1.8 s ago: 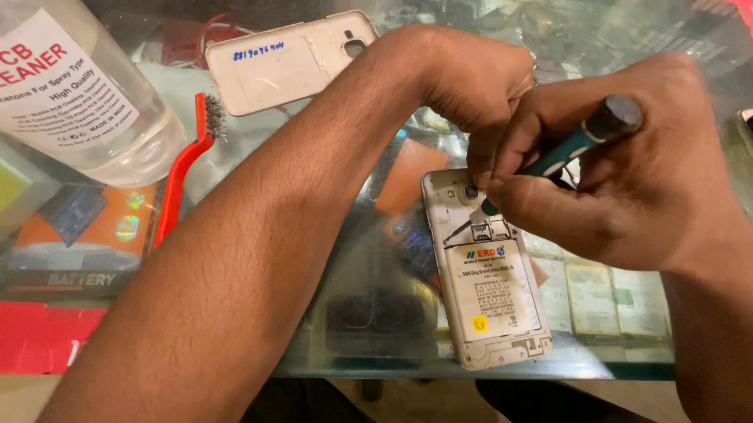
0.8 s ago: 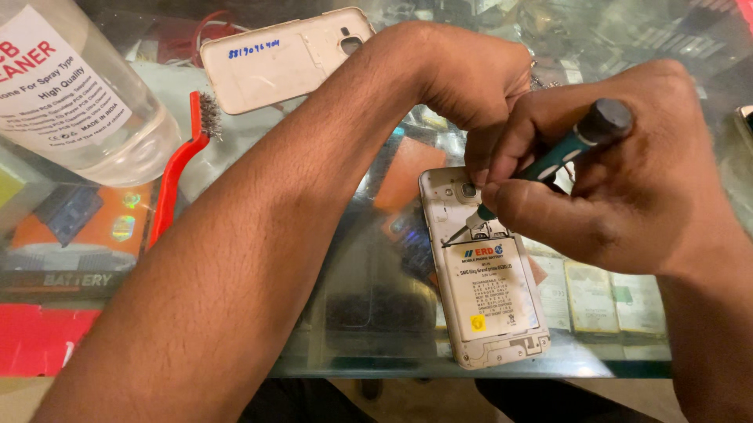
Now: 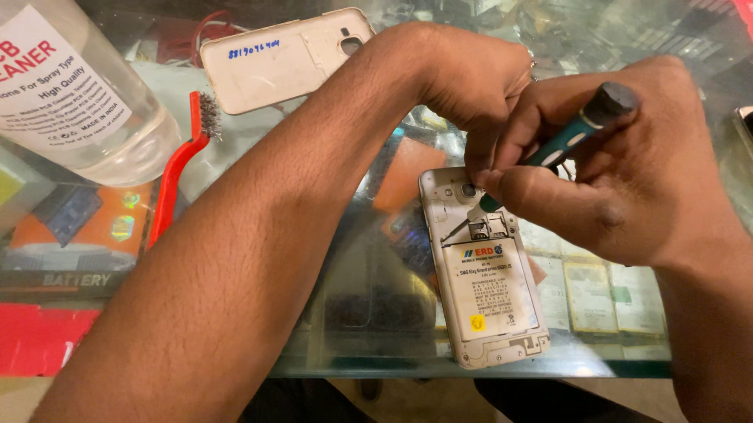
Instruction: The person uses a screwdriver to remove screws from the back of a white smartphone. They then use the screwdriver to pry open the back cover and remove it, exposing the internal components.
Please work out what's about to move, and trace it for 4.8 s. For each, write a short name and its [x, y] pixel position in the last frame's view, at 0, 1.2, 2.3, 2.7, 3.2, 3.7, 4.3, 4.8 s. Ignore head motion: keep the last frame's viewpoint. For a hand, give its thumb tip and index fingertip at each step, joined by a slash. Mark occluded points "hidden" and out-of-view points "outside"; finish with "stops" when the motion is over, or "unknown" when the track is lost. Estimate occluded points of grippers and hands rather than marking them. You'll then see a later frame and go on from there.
teal precision screwdriver with black cap and white collar: [551, 153] [547, 151] [513, 140] stops
left hand: [469, 176]/[494, 162] [470, 179]/[494, 162] [479, 154]/[508, 135] [478, 149]/[499, 139] [479, 151]/[502, 139] [473, 159]/[501, 141] [481, 152]/[507, 140] [478, 150]/[501, 135]
right hand: [503, 167]/[508, 166] [507, 165]/[504, 164] [488, 133]/[502, 150] [489, 134]/[501, 150] [487, 132]/[498, 149] [487, 136]/[501, 150] [488, 136]/[498, 153] [487, 134]/[505, 152]

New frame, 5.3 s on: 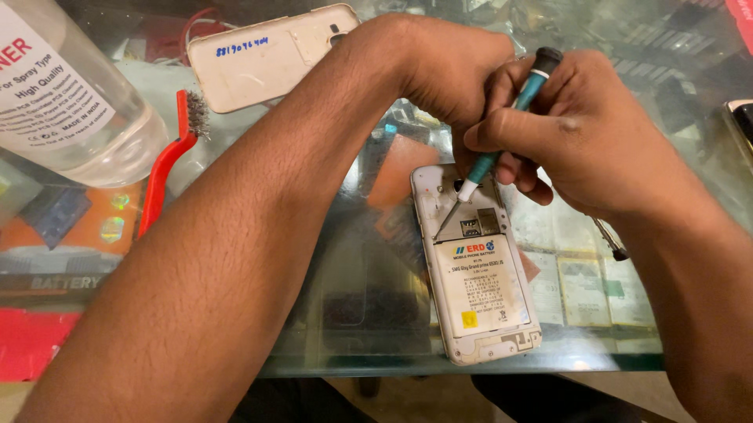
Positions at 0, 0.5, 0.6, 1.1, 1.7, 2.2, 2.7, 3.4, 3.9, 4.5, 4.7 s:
teal precision screwdriver with black cap and white collar: [502, 133] [499, 130] [499, 130] [582, 118] [606, 209] [569, 207] [561, 207] [552, 202] [526, 183] [523, 182] [502, 181]
left hand: [468, 148]/[491, 129] [474, 147]/[495, 127] [473, 157]/[502, 131] [509, 155]/[504, 155] [451, 179]/[456, 151] [448, 178]/[453, 147] [449, 179]/[453, 145] [450, 177]/[456, 148] [447, 177]/[455, 149] [447, 171]/[453, 145] [443, 177]/[453, 147]
right hand: [476, 130]/[492, 149] [473, 131]/[482, 151] [475, 136]/[490, 155] [570, 132]/[549, 114] [577, 219]/[590, 205] [548, 221]/[682, 162] [540, 222]/[663, 166] [496, 227]/[685, 147] [464, 215]/[614, 151] [454, 216]/[618, 134] [445, 223]/[599, 133]

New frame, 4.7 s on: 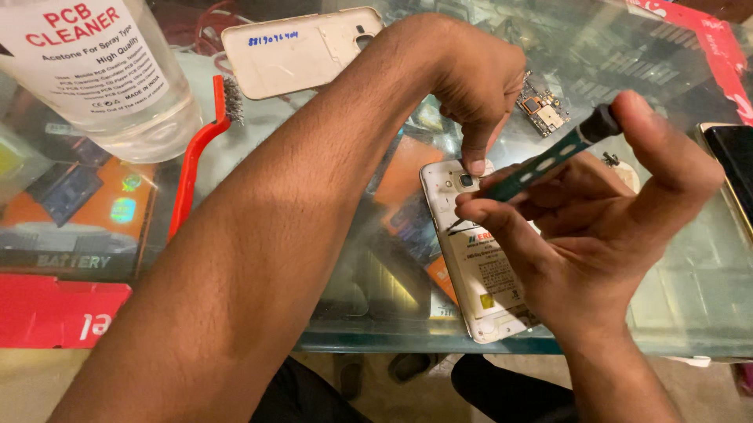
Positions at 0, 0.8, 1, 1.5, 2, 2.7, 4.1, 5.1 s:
teal precision screwdriver with black cap and white collar: [539, 169] [552, 178] [546, 179] [543, 185] [504, 194] [525, 196] [539, 199] outside
left hand: [464, 173]/[472, 148] [465, 174]/[472, 149] [465, 173]/[472, 149] [461, 175]/[470, 148] [442, 179]/[440, 141] [459, 174]/[470, 151] [463, 174]/[473, 152] [564, 79]/[572, 71]
right hand: [480, 206]/[627, 130] [476, 211]/[627, 135] [489, 206]/[632, 134] [471, 219]/[612, 143] [439, 222]/[589, 144] [472, 230]/[594, 169] [496, 237]/[613, 166] [714, 38]/outside

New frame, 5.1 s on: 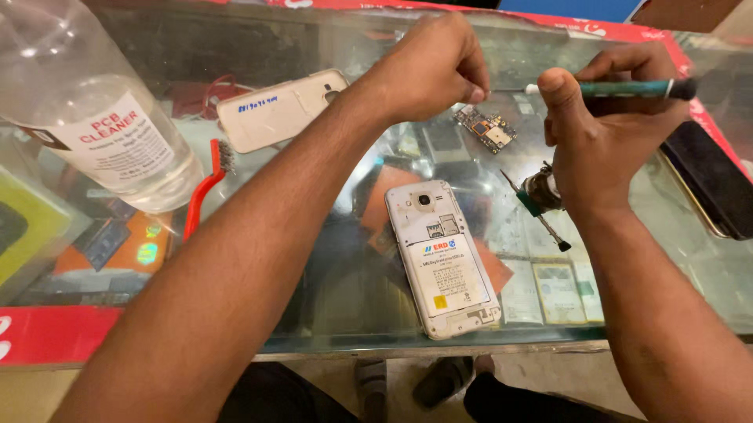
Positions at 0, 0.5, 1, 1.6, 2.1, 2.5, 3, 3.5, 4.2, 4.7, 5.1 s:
teal precision screwdriver with black cap and white collar: [600, 89] [561, 110] [573, 113] [586, 116] [586, 116] [590, 115] [570, 151] [527, 163] [516, 163] stops
left hand: [480, 99]/[485, 92] [458, 102]/[456, 67] [474, 90]/[454, 45] [477, 94]/[455, 54] [475, 96]/[454, 54] [465, 100]/[448, 51] [430, 189]/[451, 173] [424, 196]/[449, 178] stops
right hand: [557, 59]/[604, 67] [535, 103]/[530, 90] [547, 107]/[548, 105] [562, 108]/[564, 108] [562, 108]/[562, 107] [568, 110]/[572, 100] [541, 167]/[539, 160] [489, 176]/[496, 178] [483, 180]/[487, 181] stops

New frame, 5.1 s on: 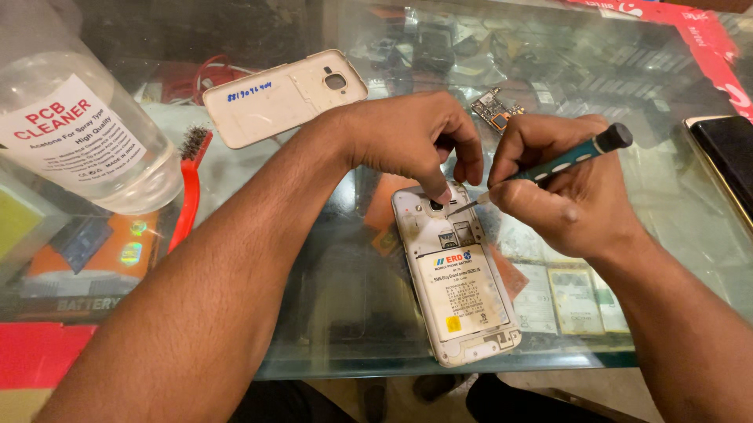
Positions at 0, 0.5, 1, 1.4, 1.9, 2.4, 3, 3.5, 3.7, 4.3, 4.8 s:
teal precision screwdriver with black cap and white collar: [548, 168] [541, 159] [498, 138] [492, 150] [495, 156] [505, 161] [500, 164] [509, 156] [496, 157] [503, 157] [495, 158]
left hand: [438, 206]/[468, 185] [435, 211]/[458, 187] [432, 213]/[452, 185] [436, 213]/[436, 179] [434, 214]/[450, 190] [433, 215]/[453, 186] [430, 211]/[458, 191] [433, 216]/[455, 190] [433, 215]/[458, 191] [429, 212]/[446, 191] [428, 216]/[443, 193]
right hand: [506, 189]/[514, 190] [488, 188]/[497, 186] [458, 181]/[528, 62] [468, 190]/[540, 87] [466, 200]/[541, 95] [469, 209]/[545, 112] [460, 206]/[545, 106] [477, 203]/[560, 100] [466, 205]/[542, 100] [461, 203]/[551, 108] [468, 200]/[541, 104]

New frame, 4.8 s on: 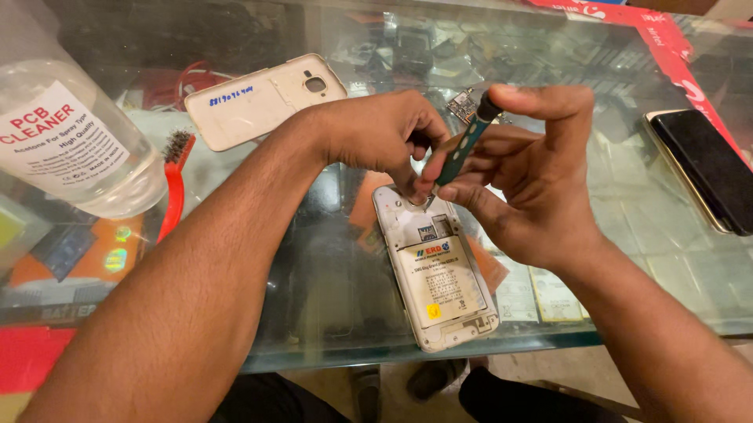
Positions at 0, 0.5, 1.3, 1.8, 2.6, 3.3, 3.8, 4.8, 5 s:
teal precision screwdriver with black cap and white collar: [464, 148] [705, 50] [683, 251] [657, 246] [555, 208] [540, 214] [458, 288] [460, 300] [460, 301]
white smartphone with exposed battery: [434, 262] [434, 262] [434, 262] [434, 262] [434, 262] [434, 262] [434, 262] [425, 274] [424, 275]
left hand: [409, 207]/[422, 185] [420, 186]/[442, 177] [445, 153]/[447, 144] [450, 145]/[444, 138] [451, 167]/[478, 159] [447, 165]/[466, 156] [430, 159]/[445, 156] [424, 185]/[450, 168] [425, 188]/[456, 165]
right hand: [442, 189]/[499, 97] [651, 81]/[729, 38] [693, 251]/[687, 256] [662, 245]/[660, 246] [545, 206]/[553, 195] [532, 212]/[541, 199] [440, 356]/[453, 297] [432, 338]/[449, 307] [436, 341]/[450, 308]

